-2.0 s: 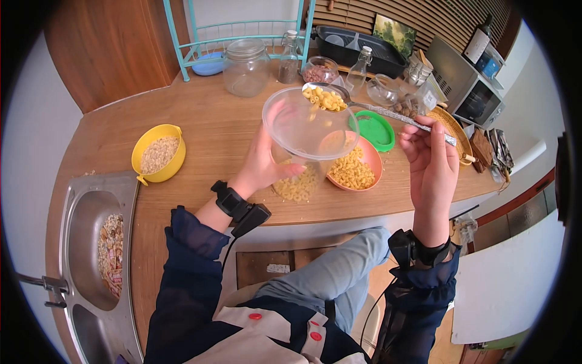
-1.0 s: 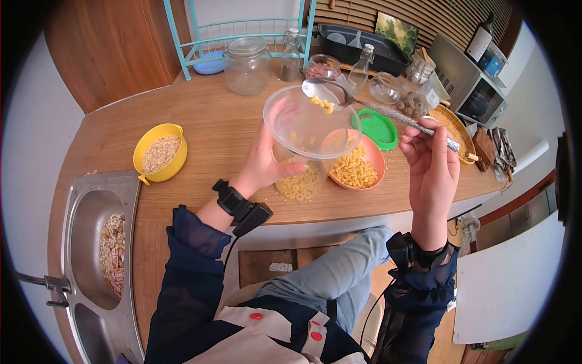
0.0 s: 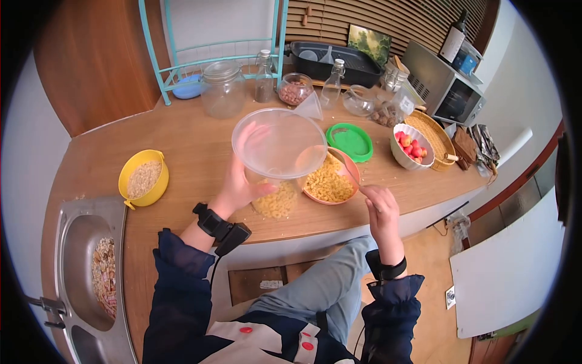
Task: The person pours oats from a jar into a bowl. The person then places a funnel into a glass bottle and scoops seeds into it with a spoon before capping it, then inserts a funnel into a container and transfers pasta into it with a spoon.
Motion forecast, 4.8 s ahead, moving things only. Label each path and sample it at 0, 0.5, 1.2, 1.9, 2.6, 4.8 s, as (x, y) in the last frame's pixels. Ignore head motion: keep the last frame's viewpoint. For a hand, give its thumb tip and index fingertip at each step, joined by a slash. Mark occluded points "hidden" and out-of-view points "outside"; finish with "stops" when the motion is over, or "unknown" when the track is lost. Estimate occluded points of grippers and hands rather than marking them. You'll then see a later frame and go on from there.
long metal spoon: (355, 180) (368, 188) (362, 187) (361, 184) (366, 183) (338, 129)
right hand: (366, 200)/(364, 190) (385, 207)/(383, 202) (390, 193)/(377, 191) (387, 190)/(378, 190) (397, 190)/(388, 190) (394, 136)/(379, 134)

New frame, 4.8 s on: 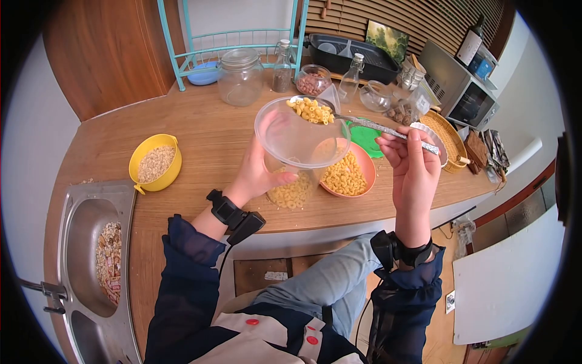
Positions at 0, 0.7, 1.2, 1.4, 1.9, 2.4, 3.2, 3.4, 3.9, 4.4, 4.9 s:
long metal spoon: (362, 122) (368, 120) (369, 121) (370, 121) (357, 147) (361, 192) (371, 177) (366, 181) (383, 184) (377, 184) (376, 184)
right hand: (417, 133)/(401, 130) (423, 134)/(406, 129) (423, 137)/(406, 131) (424, 138)/(406, 132) (393, 173)/(387, 161) (374, 218)/(377, 211) (379, 199)/(382, 189) (378, 203)/(377, 194) (405, 196)/(396, 193) (401, 191)/(391, 189) (400, 192)/(391, 190)

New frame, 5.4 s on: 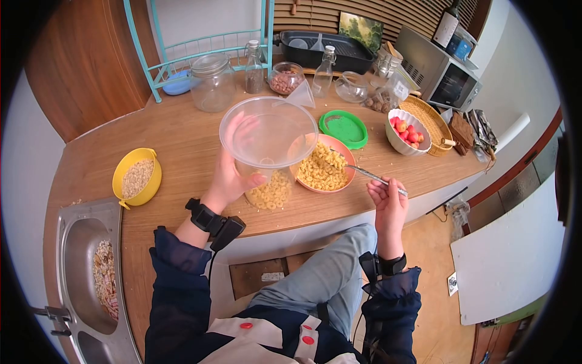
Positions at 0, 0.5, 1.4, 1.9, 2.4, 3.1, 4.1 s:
long metal spoon: (367, 164) (378, 151) (340, 116) (336, 122) (336, 121) (335, 120) (327, 140)

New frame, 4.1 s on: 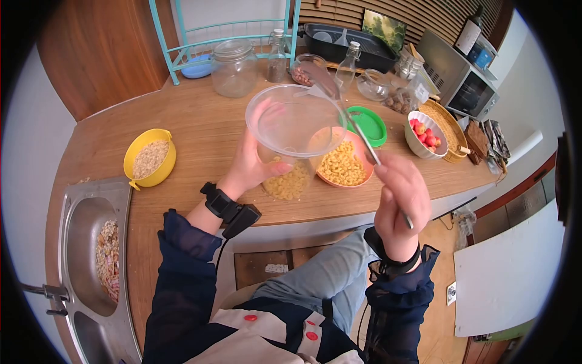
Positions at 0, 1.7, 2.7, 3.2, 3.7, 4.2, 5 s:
long metal spoon: (359, 133) (371, 171) (377, 167) (403, 121) (366, 116) (360, 120) (363, 123)
right hand: (380, 179)/(383, 163) (389, 188)/(383, 184) (405, 177)/(395, 174) (447, 140)/(434, 133) (424, 130)/(405, 122) (417, 135)/(398, 127) (419, 144)/(400, 135)

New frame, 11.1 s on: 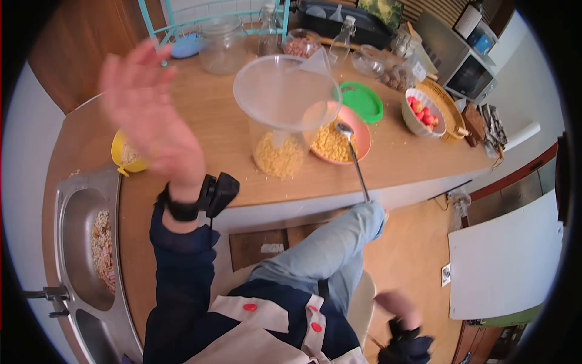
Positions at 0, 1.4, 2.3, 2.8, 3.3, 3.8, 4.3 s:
left hand: (168, 172)/(131, 47) outside/(20, 239) unknown
right hand: (385, 290)/(386, 290) (526, 289)/(556, 145) (396, 227)/(394, 236) (348, 320)/(348, 316) (344, 291)/(344, 287) unknown

